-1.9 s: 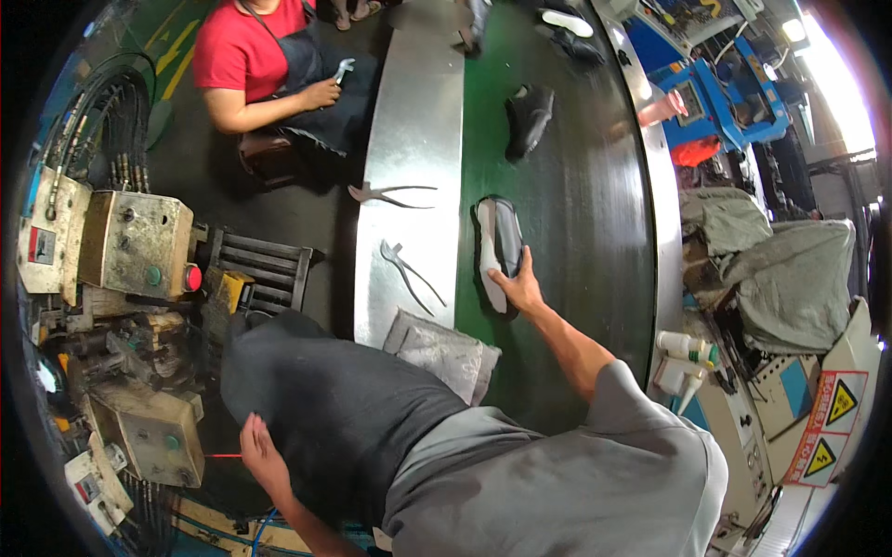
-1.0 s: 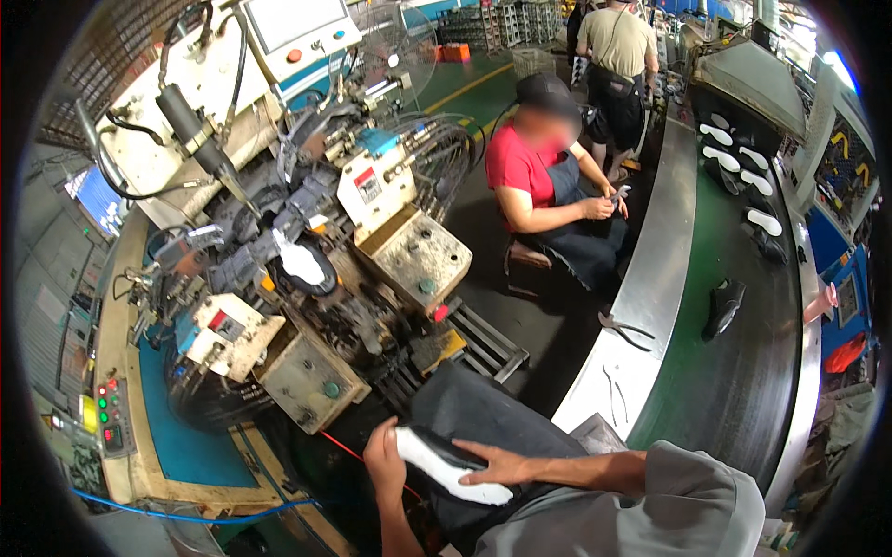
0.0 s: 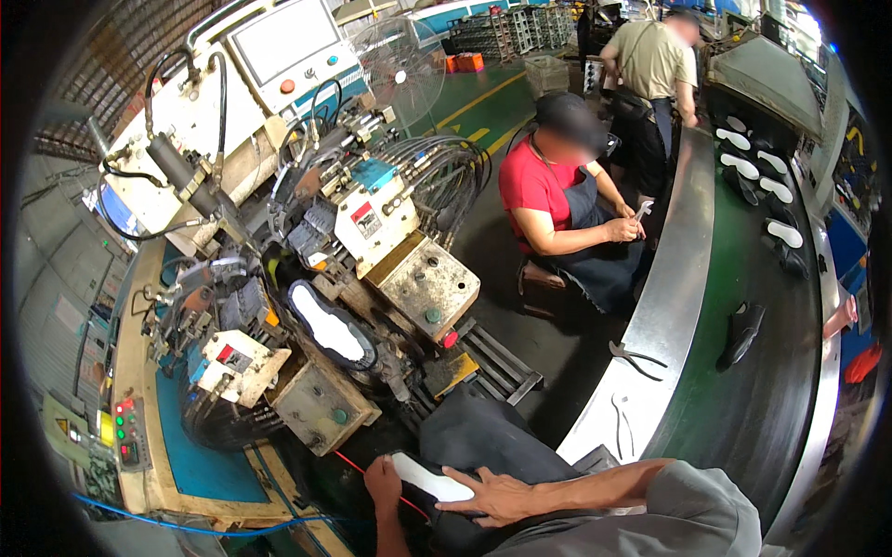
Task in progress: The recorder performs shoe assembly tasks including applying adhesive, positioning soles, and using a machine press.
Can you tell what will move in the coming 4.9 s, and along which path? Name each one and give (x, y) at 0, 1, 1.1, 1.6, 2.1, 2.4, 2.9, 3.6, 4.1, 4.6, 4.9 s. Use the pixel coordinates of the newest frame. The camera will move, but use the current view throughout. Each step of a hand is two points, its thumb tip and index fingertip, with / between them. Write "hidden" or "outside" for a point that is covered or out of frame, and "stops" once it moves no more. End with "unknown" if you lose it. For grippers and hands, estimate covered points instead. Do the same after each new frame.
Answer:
black shoe with white insole: (435, 480) (314, 306) (309, 308) (309, 313) (282, 276) (278, 308) hidden hidden hidden (302, 290) (302, 290)
black shoe with white insole: (330, 324) (265, 378) (263, 406) (310, 459) (338, 419) (329, 395) (331, 414) (340, 532) hidden hidden hidden
left hand: (387, 458)/(389, 464) (280, 418)/(323, 397) (282, 458)/(330, 427) (321, 494)/(359, 470) (341, 458)/(380, 448) (333, 430)/(369, 428) (336, 434)/(358, 428) (362, 542)/(361, 537) (318, 508)/(314, 500) (437, 450)/(440, 442) (428, 461)/(426, 453)
right hand: (480, 520)/(436, 506) (362, 360)/(328, 332) (352, 358)/(322, 330) (349, 362)/(322, 335) (302, 312)/(284, 286) (288, 306)/(281, 291) (385, 429)/(393, 423) (455, 483)/(451, 477) (545, 437)/(542, 429) (704, 418)/(711, 426) (720, 368)/(735, 378)

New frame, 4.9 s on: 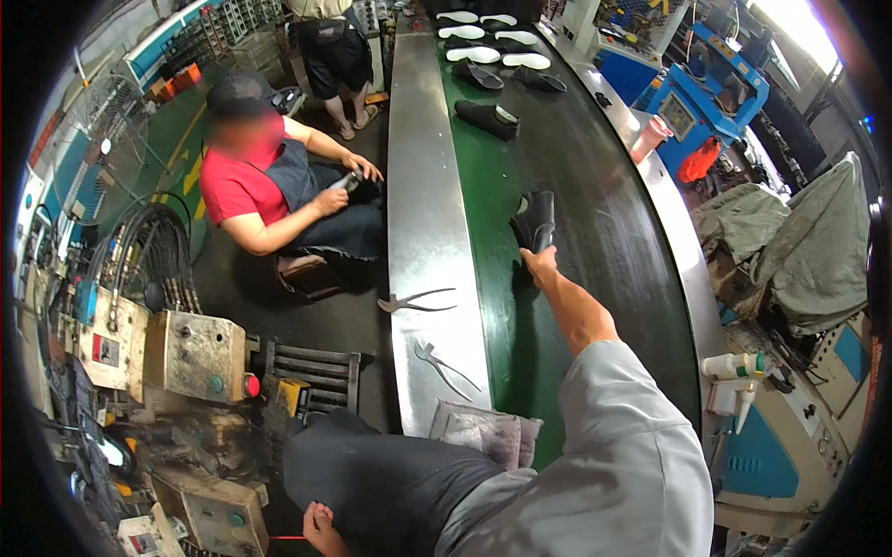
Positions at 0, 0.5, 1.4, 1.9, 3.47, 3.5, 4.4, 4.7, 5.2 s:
black shoe with white insole: (534, 223) (532, 331) (335, 537) (338, 532) (340, 525) (340, 524) (317, 516) (325, 519) (297, 519)
left hand: (320, 513)/(315, 506) (351, 438)/(348, 427) (302, 508)/(286, 492) (291, 499)/(285, 488) (307, 505)/(293, 486) (308, 504)/(295, 485) (373, 512)/(343, 489) (383, 517)/(346, 491) (363, 511)/(335, 484)
right hand: (519, 248)/(543, 247) (530, 359)/(534, 348) (362, 517)/(341, 475) (295, 492)/(289, 474) (328, 505)/(292, 476) (328, 502)/(293, 476) (418, 520)/(364, 506) (371, 484)/(357, 455) (408, 505)/(361, 501)

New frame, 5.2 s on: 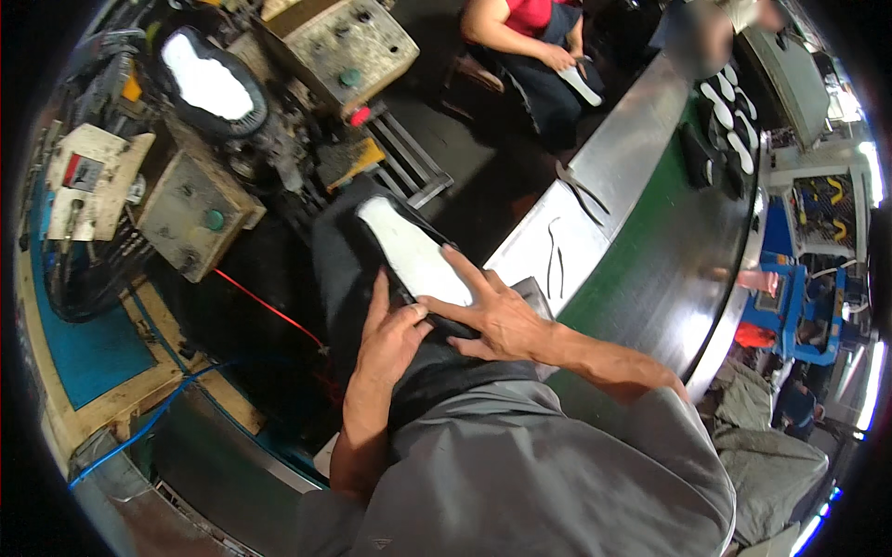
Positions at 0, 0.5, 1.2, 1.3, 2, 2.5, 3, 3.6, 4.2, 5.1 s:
black shoe with white insole: (212, 81) (205, 90) (215, 322) (220, 326) (255, 282) (249, 245) (236, 241) (260, 372) (163, 446) (163, 446)
black shoe with white insole: (415, 265) (401, 160) (182, 59) (182, 62) (165, 48) (149, 24) hidden hidden (170, 38) (170, 38)
left hand: (419, 312)/(397, 262) (189, 80)/(211, 77) (203, 351)/(240, 305) (208, 356)/(245, 308) (243, 312)/(292, 281) (247, 283)/(283, 264) (233, 269)/(257, 252) (287, 376)/(283, 346) (247, 344)/(239, 333) (355, 297)/(354, 279)
right hand: (461, 341)/(427, 301) (446, 276)/(417, 224) (232, 139)/(206, 101) (231, 138)/(204, 100) (206, 119)/(178, 85) (171, 85)/(153, 54) (237, 155)/(241, 116) (348, 332)/(341, 311) (398, 282)/(392, 269) (385, 265)/(372, 238)

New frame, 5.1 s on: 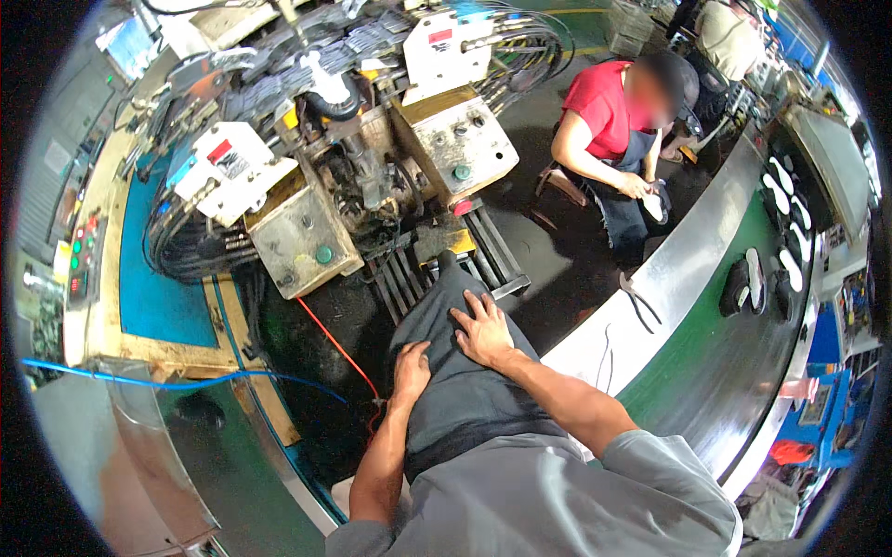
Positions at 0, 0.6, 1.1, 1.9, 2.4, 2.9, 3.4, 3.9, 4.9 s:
black shoe with white insole: (330, 92) (330, 92) (330, 92) (330, 92) (357, 139) (480, 207) (342, 356) (231, 450) (227, 439)
left hand: (424, 357)/(427, 342) (423, 350)/(427, 341) (422, 345)/(425, 340) (295, 140)/(310, 149) (330, 124)/(345, 130) (410, 247)/(427, 195) (354, 372)/(347, 346) (283, 469)/(246, 456) (564, 367)/(568, 365)
right hand: (459, 335)/(454, 310) (464, 320)/(462, 298) (470, 319)/(469, 297) (471, 320)/(471, 299) (468, 304)/(469, 289) (495, 231)/(466, 217) (405, 358)/(397, 366) (469, 366)/(464, 362) (672, 424)/(672, 424)

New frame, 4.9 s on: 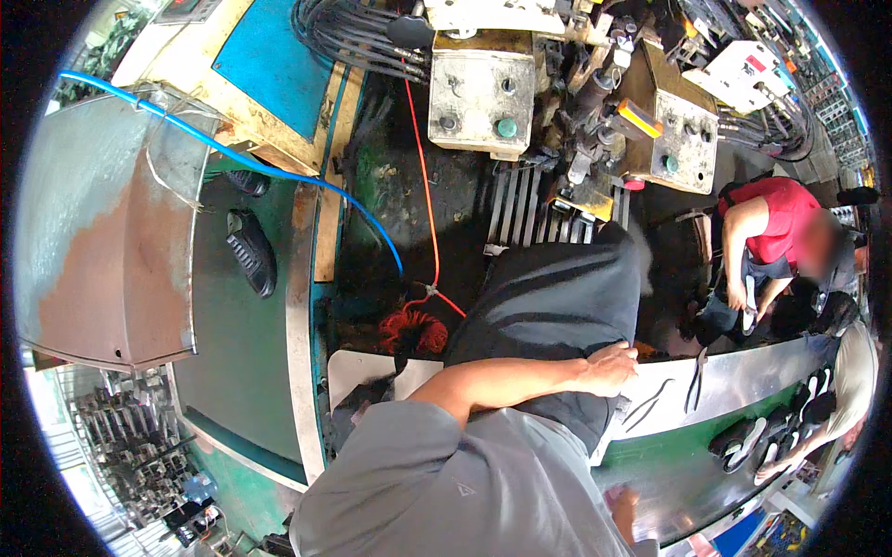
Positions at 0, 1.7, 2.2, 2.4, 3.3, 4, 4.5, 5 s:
black shoe with white insole: (730, 440) (730, 440) (730, 440) (743, 442) (637, 478) (725, 431) (654, 360) (651, 370)
left hand: (622, 386)/(625, 387) (593, 345)/(595, 351) (599, 359)/(602, 365) (600, 359)/(606, 367) (600, 364)/(604, 369) (692, 381)/(694, 376) (617, 331)/(626, 293) (642, 293)/(649, 270)
right hand: (629, 488)/(628, 487) (549, 458)/(544, 467) (703, 445)/(697, 460) (710, 433)/(703, 449) (595, 459)/(594, 482) (660, 428)/(704, 409) (637, 350)/(643, 336) (632, 365)/(642, 345)

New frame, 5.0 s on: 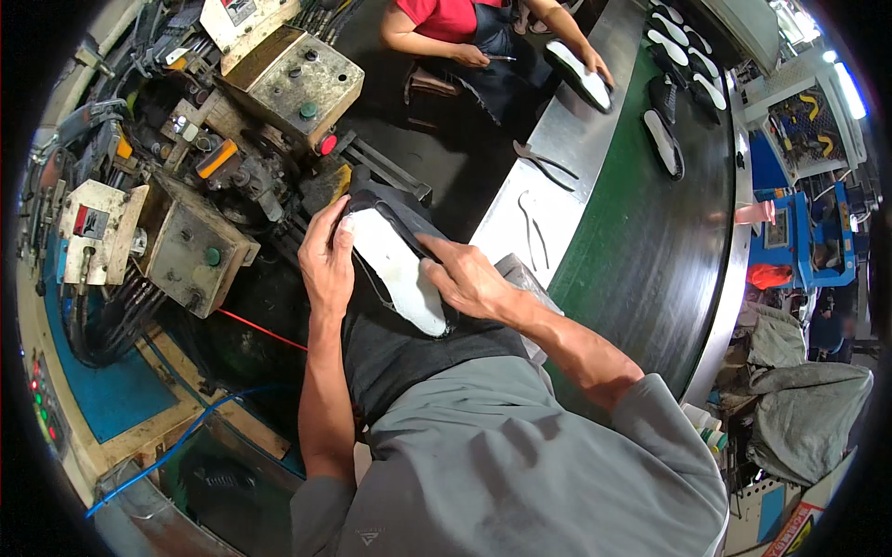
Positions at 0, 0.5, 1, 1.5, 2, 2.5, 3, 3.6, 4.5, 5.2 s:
black shoe with white insole: (397, 267) (402, 267) (390, 261) (377, 211) (392, 226) (414, 259) (414, 270) (420, 262) (362, 225) (178, 122)
left hand: (350, 224)/(343, 199) (350, 220)/(353, 201) (340, 228)/(342, 206) (335, 287)/(373, 242) (359, 251)/(366, 196) (377, 219)/(384, 191) (375, 214)/(375, 191) (393, 233)/(384, 221) (342, 258)/(343, 239) (114, 301)/(104, 297)
right hand: (423, 261)/(420, 235) (387, 213)/(383, 192) (408, 300)/(418, 236) (449, 242)/(415, 160) (420, 291)/(422, 205) (412, 231)/(401, 183) (386, 233)/(382, 191) (403, 227)/(407, 202) (436, 297)/(413, 247) (210, 171)/(181, 135)

